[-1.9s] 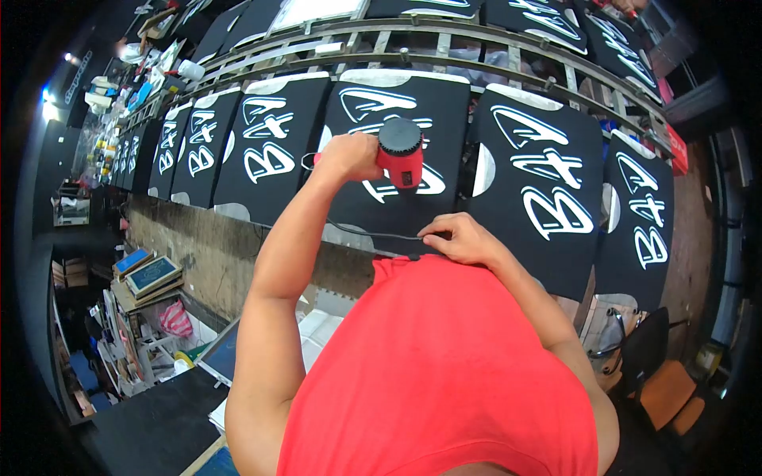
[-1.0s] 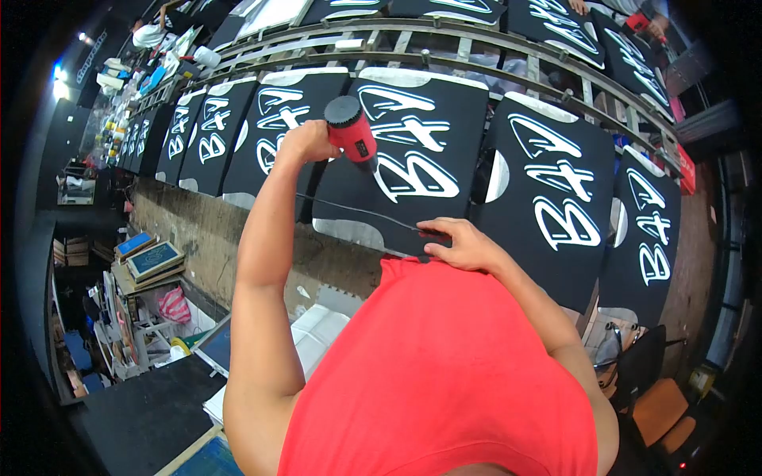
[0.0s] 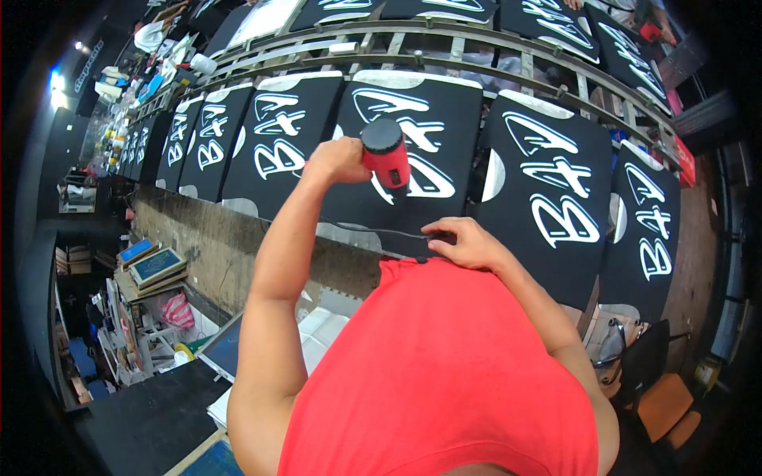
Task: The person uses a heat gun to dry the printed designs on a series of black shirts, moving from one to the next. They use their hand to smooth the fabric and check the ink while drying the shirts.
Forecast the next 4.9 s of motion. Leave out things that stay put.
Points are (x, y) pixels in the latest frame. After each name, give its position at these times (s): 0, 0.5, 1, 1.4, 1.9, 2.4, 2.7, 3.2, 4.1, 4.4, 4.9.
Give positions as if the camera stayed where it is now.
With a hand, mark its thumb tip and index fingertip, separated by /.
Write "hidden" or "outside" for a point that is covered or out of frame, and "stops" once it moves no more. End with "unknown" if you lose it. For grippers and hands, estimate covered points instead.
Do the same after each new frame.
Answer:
red heat gun: (385, 154) (386, 157) (429, 149) (451, 136) (401, 112) (358, 118) (344, 139) (430, 167) (718, 298) (705, 271) (692, 194)
black power cord: (371, 230) (366, 240) (385, 238) (393, 229) (381, 204) (363, 206) (358, 220) (435, 256) (553, 313) (577, 304) (580, 263)
left hand: (371, 171)/(360, 157) (371, 174)/(362, 160) (412, 167)/(407, 151) (427, 150)/(420, 137) (383, 126)/(373, 114) (344, 134)/(334, 125) (332, 157)/(323, 144) (428, 216)/(426, 192) (473, 285)/(473, 282) (490, 264)/(490, 261) (476, 247)/(474, 241)
right hand: (433, 243)/(426, 227) (432, 244)/(424, 236) (438, 243)/(432, 236) (440, 239)/(433, 233) (436, 238)/(428, 225) (427, 240)/(417, 222) (426, 247)/(417, 227) (458, 248)/(465, 214) (692, 303)/(698, 286) (690, 286)/(695, 274) (686, 212)/(688, 209)

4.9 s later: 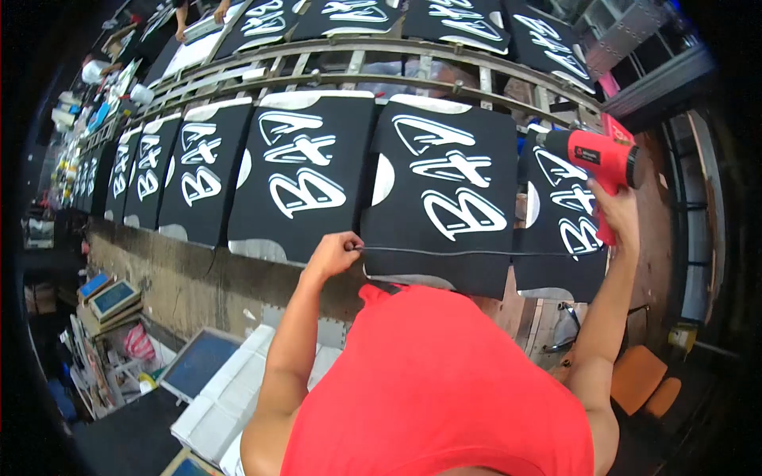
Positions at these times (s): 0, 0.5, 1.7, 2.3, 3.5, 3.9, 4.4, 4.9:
red heat gun: (598, 161) (502, 110) (404, 82) (436, 87) (482, 113) (458, 105) (433, 94) (404, 90)
black power cord: (474, 252) (456, 229) (434, 216) (444, 205) (466, 219) (460, 206) (458, 207) (449, 211)
left hand: (360, 249)/(359, 243) (368, 230)/(368, 228) (370, 214)/(382, 210) (374, 214)/(386, 212) (387, 220)/(397, 216) stops
right hand: (591, 181)/(596, 178) (502, 131)/(511, 125) (411, 101)/(414, 88) (447, 104)/(453, 96) (494, 130)/(496, 118) (473, 120)/(473, 107) (449, 109)/(451, 99) (418, 106)/(419, 94)

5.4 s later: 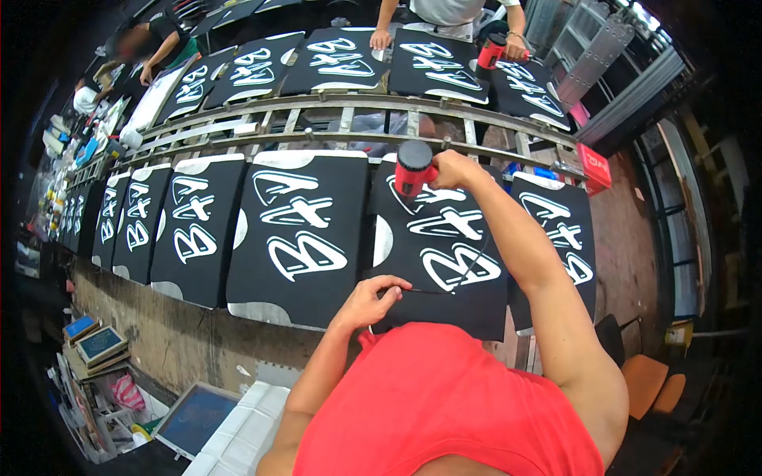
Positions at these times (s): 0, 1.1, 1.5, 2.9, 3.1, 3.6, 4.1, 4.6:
red heat gun: (413, 170) (495, 176) (483, 170) (404, 157) (415, 163) (442, 166) (491, 177) (500, 193)
black power cord: (462, 280) (476, 268) (476, 270) (456, 272) (460, 272) (466, 271) (481, 278) (493, 290)
left hand: (398, 288)/(407, 284) (408, 291)/(416, 283) (408, 295)/(416, 286) (400, 294)/(408, 287) (402, 294)/(410, 288) (403, 295)/(412, 289) (410, 297)/(418, 288) (414, 299)/(422, 293)
right hand: (434, 185)/(433, 174) (506, 188)/(507, 174) (495, 187)/(497, 173) (420, 171)/(418, 158) (432, 177)/(432, 166) (459, 181)/(460, 169) (505, 193)/(505, 181) (514, 211)/(516, 199)

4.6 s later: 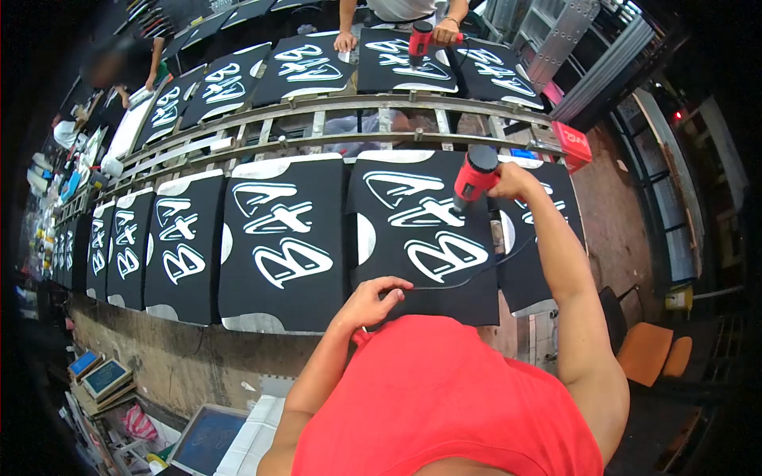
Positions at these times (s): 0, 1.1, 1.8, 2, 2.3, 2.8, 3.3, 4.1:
red heat gun: (476, 176) (436, 181) (399, 194) (421, 186) (451, 174) (482, 177) (471, 189) (426, 189)
black power cord: (479, 273) (466, 272) (453, 281) (459, 278) (468, 264) (479, 268) (480, 273) (463, 283)
right hand: (492, 193)/(493, 181) (454, 194)/(454, 183) (421, 204)/(419, 194) (443, 198)/(441, 188) (468, 190)/(469, 178) (496, 193)/(496, 180) (488, 205)/(487, 190) (446, 204)/(445, 194)

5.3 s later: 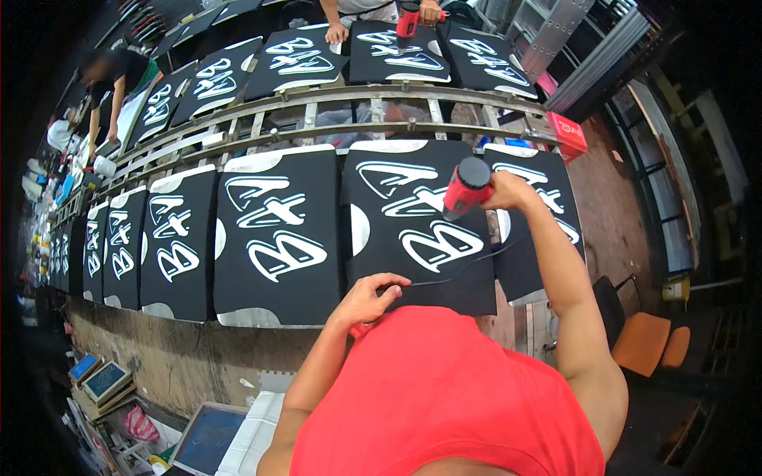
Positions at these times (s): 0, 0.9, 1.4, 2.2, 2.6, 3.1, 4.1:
red heat gun: (468, 187) (457, 186) (409, 183) (480, 200) (517, 217) (490, 209) (514, 222)
black power cord: (474, 262) (468, 279) (451, 292) (479, 285) (464, 300) (466, 306) (486, 307)
left hand: (398, 287)/(407, 280) (398, 295)/(410, 287) (395, 297)/(407, 290) (399, 294)/(411, 287) (402, 297)/(414, 292) (398, 298)/(407, 292) (408, 297)/(417, 291)
right hand: (484, 202)/(483, 187) (474, 205)/(474, 190) (426, 201)/(427, 184) (494, 218)/(497, 206) (524, 241)/(522, 219) (502, 227)/(503, 218) (523, 237)/(526, 227)

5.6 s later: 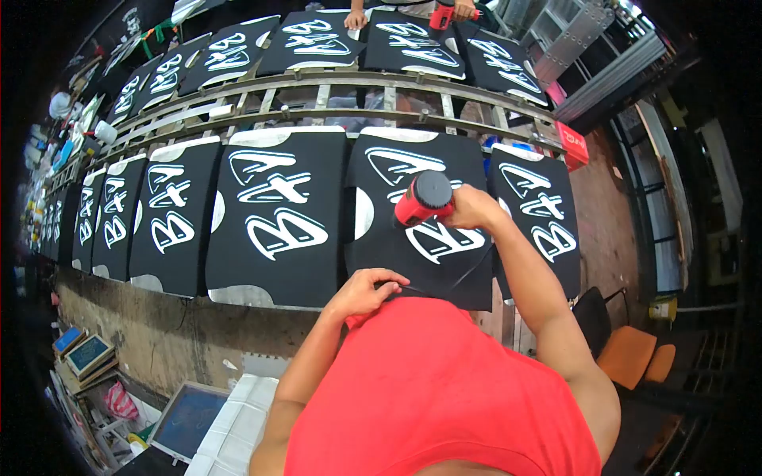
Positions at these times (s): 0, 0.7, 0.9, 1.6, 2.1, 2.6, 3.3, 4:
red heat gun: (424, 200) (516, 214) (525, 232) (440, 211) (518, 227) (500, 239) (450, 227) (455, 198)
black power cord: (454, 287) (469, 295) (480, 297) (445, 294) (479, 299) (486, 304) (459, 288) (466, 279)
right hand: (444, 219)/(447, 208) (522, 232)/(526, 224) (530, 252)/(535, 238) (451, 239)/(455, 223) (523, 248)/(527, 238) (509, 260)/(511, 250) (470, 246)/(469, 234) (471, 215)/(473, 203)

